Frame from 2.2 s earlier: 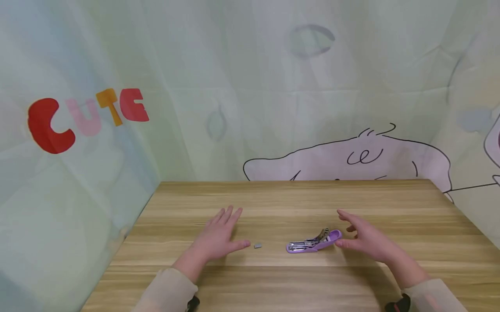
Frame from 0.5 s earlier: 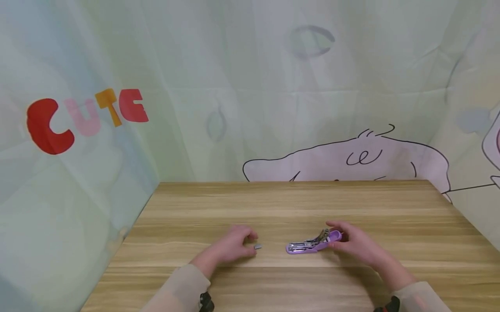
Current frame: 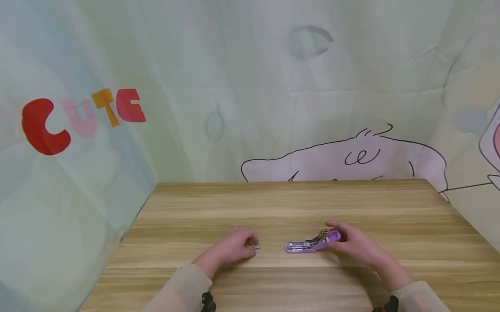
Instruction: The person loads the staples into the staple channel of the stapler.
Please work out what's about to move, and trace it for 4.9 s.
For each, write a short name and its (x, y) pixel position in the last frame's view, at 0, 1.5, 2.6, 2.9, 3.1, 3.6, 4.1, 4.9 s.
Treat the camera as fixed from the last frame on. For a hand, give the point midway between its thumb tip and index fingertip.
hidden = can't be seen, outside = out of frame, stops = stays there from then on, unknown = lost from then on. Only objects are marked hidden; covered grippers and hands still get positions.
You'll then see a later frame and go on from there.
small strip of metal staples: (256, 247) (257, 249) (270, 238) (277, 239) (281, 238) (290, 240) (295, 242) hidden
left hand: (247, 246) (249, 248) (262, 238) (268, 238) (272, 238) (280, 240) stops

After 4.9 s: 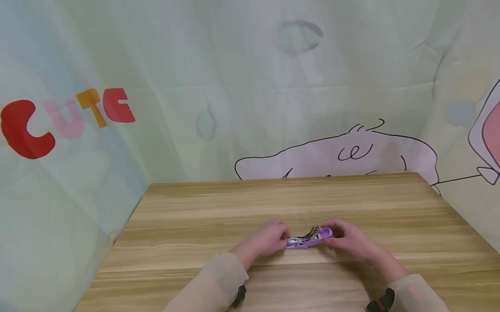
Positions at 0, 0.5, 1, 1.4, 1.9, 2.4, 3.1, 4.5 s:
purple stapler: (306, 240) (306, 240) (306, 240) (306, 240) (305, 240) (305, 240) (301, 238) (293, 241)

